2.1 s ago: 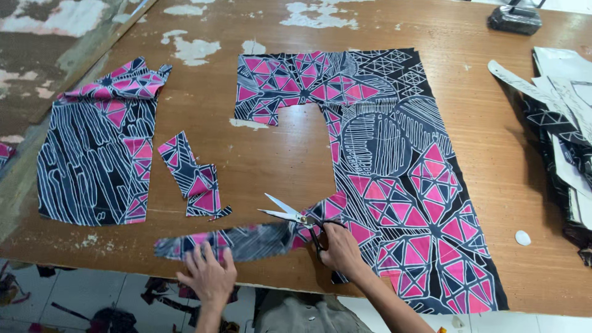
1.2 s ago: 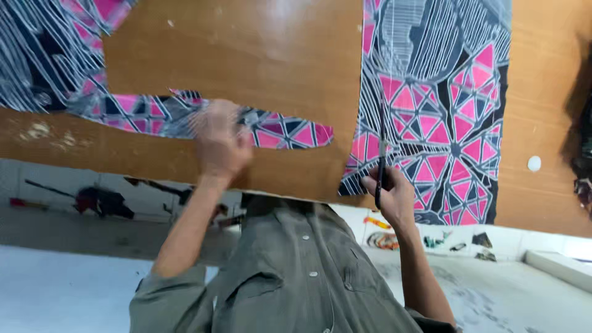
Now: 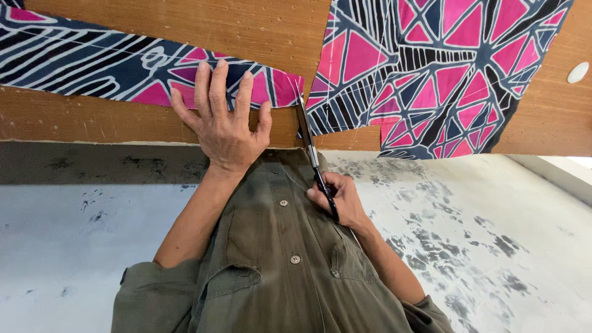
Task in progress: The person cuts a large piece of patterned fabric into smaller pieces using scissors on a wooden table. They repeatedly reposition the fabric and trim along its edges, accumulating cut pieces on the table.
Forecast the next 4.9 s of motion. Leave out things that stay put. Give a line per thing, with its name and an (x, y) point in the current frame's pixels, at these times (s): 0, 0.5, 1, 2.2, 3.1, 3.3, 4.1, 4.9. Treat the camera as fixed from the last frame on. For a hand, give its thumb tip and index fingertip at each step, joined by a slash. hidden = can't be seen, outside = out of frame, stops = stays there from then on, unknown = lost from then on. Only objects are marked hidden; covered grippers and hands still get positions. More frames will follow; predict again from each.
black-handled scissors: (312, 153) (326, 143) (350, 113) (322, 72) (324, 69) (318, 69) (281, 61) (223, 49)
left hand: (265, 101)/(249, 75) (267, 102)/(254, 74) (262, 94)/(218, 63) (243, 83)/(171, 54) (242, 83)/(171, 52) (230, 80)/(159, 48) (193, 64)/(109, 32) (200, 62)/(102, 27)
right hand: (309, 192)/(319, 195) (326, 181)/(339, 184) (370, 151)/(374, 147) (354, 108)/(383, 96) (354, 106)/(378, 96) (348, 107)/(374, 101) (307, 104)/(331, 98) (257, 93)/(280, 95)

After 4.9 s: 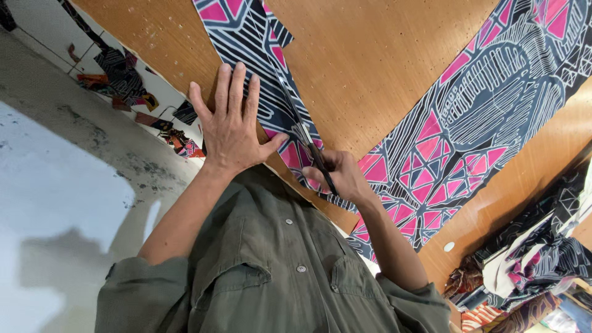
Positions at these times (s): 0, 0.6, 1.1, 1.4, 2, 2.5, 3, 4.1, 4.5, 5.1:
black-handled scissors: (303, 134) (291, 116) (279, 95) (272, 77) (258, 38) (257, 13) outside outside outside (363, 85)
left hand: (289, 132)/(254, 76) (272, 111)/(235, 44) (258, 85)/(219, 11) (258, 86)/(220, 12) (256, 87)/(222, 14) (248, 39)/outside (242, 38)/outside (232, 45)/outside (199, 25)/(188, 10) (248, 106)/(231, 88)
right hand: (309, 172)/(316, 180) (287, 157)/(295, 163) (277, 142)/(287, 153) (273, 128)/(283, 137) (263, 98)/(271, 110) (266, 83)/(276, 96) (306, 44)/(330, 49) outside (362, 27)/(386, 21) (358, 93)/(376, 70)

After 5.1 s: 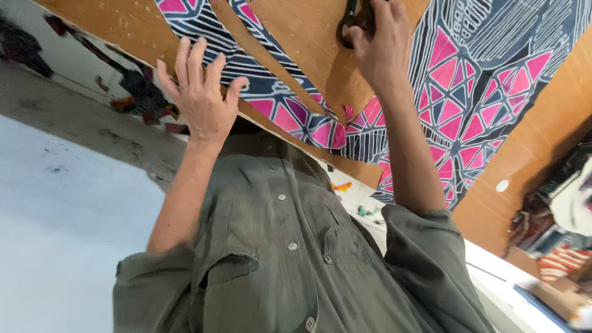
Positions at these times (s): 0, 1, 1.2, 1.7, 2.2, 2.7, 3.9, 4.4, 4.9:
black-handled scissors: (356, 19) outside stops
long tapered patterned fabric strip: (245, 79) outside outside outside hidden hidden hidden hidden hidden
left hand: (245, 75)/(224, 61) outside outside unknown
right hand: (356, 31)/outside outside unknown

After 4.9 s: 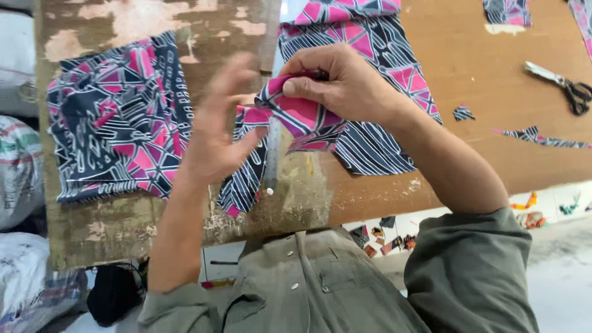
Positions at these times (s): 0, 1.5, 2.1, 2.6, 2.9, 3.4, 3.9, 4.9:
long tapered patterned fabric strip: (125, 153) (125, 153) (125, 153) (125, 153) (125, 153) (125, 153) (132, 137) outside
small angular patterned fabric piece: (301, 111) (268, 160) (211, 169) (194, 163) (183, 170) (189, 207) (142, 235) outside
left hand: (253, 134)/(233, 78) (255, 157)/(227, 110) (190, 162)/(166, 128) (183, 162)/(158, 133) (174, 165)/(137, 140) (216, 214)/(200, 193) (143, 254)/(136, 247) outside
right hand: (286, 90)/(281, 85) (274, 132)/(271, 93) (239, 126)/(213, 117) (216, 159)/(198, 132) (177, 157)/(173, 153) (192, 175)/(181, 176) (125, 111)/(113, 107) outside

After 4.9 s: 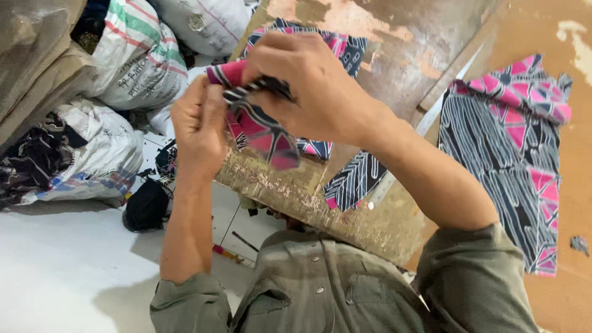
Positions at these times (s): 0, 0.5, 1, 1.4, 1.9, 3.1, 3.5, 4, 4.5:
long tapered patterned fabric strip: (264, 116) (248, 109) (278, 98) (232, 66) (262, 53) (290, 115) stops
small angular patterned fabric piece: (229, 76) (224, 129) (258, 119) (213, 75) (244, 62) hidden hidden hidden hidden
striped navy and pink fabric panel: (507, 153) (507, 153) (507, 153) (507, 153) (507, 153) (507, 153) (507, 153) (447, 198) (500, 123)
left hand: (221, 83)/(239, 78) (248, 151)/(242, 124) (269, 111)/(266, 100) (222, 48)/(218, 42) (245, 24)/(236, 9) (333, 181)/(323, 172) (405, 214)/(404, 197) (437, 164)/(425, 156) (520, 60)/(539, 50)

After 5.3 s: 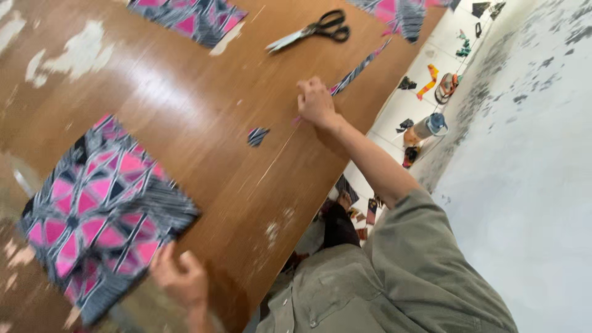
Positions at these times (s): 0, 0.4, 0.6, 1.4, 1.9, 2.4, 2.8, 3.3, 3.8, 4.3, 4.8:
black-handled scissors: (312, 31) (307, 38) (311, 48) outside (466, 41) (425, 80) (423, 114) (408, 126) (398, 115) (401, 105) (403, 102)
thin patterned fabric offcut: (352, 76) (352, 76) (352, 76) (362, 68) (412, 11) (412, 11) (412, 11) (412, 11) hidden hidden hidden
left hand: (185, 251)/(172, 243) (278, 139)/(248, 133) (270, 145)/(243, 138) (335, 93)/(319, 91) (402, 69)/(401, 56) (401, 65)/(396, 59) (403, 76)/(397, 72) (387, 67)/(385, 60) (388, 64)/(384, 57) stops
right hand: (295, 93)/(290, 80) (314, 50)/(307, 31) (320, 65)/(317, 52) (439, 4)/(424, 20) (471, 67)/(466, 72) (422, 102)/(421, 112) (422, 129)/(421, 141) (403, 138)/(403, 150) (383, 128)/(383, 139) (384, 118)/(385, 132) (387, 113)/(387, 127)

